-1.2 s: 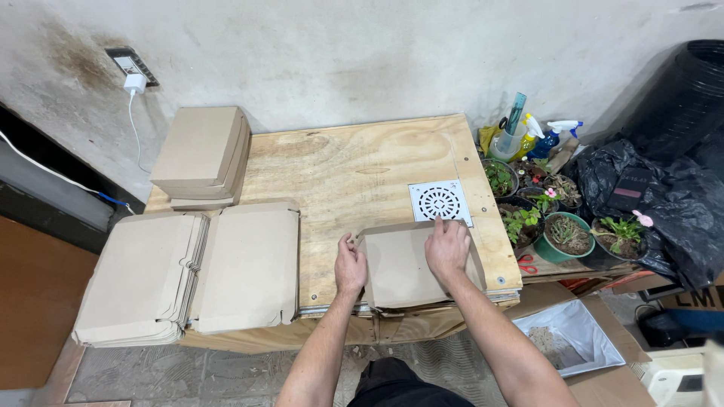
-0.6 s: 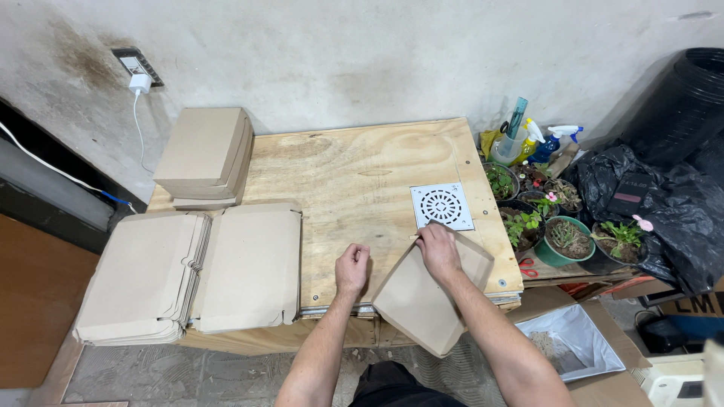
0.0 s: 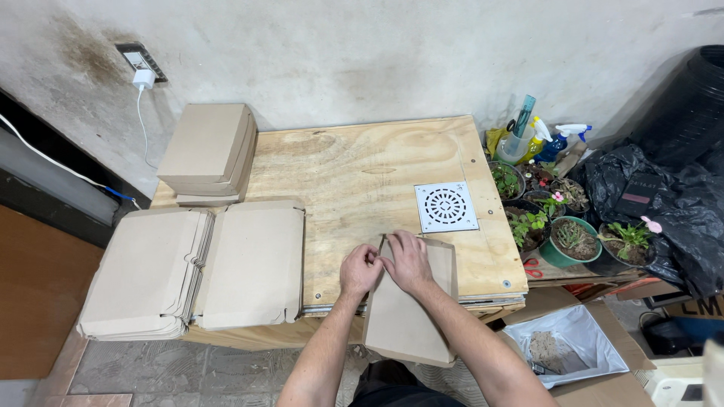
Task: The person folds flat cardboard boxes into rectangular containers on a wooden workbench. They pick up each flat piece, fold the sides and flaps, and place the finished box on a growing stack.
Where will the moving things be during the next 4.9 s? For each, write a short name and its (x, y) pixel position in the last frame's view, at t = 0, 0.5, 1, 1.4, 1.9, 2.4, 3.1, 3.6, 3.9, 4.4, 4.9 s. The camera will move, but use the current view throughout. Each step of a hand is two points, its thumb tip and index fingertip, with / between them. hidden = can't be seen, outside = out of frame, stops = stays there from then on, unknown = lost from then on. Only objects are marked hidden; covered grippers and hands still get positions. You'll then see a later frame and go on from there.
brown cardboard tray: (411, 300) (412, 300) (412, 300) (413, 287) (442, 287) (432, 298) (431, 291) (425, 256) (423, 249) (407, 219) (403, 249)
left hand: (381, 257)/(377, 254) (380, 260)/(381, 246) (380, 260)/(384, 247) (369, 257)/(367, 242) (366, 246)/(362, 244) (380, 258)/(380, 250) (375, 259)/(378, 247) (368, 251)/(362, 233) (363, 240)/(365, 233) (358, 230)/(353, 219) (367, 269)/(360, 248)
right hand: (382, 259)/(384, 240) (384, 258)/(386, 237) (383, 258)/(385, 235) (405, 246)/(409, 224) (446, 229)/(439, 219) (398, 248)/(389, 240) (406, 247)/(399, 234) (474, 240)/(487, 226) (479, 225)/(478, 223) (458, 225)/(466, 209) (445, 255)/(452, 237)

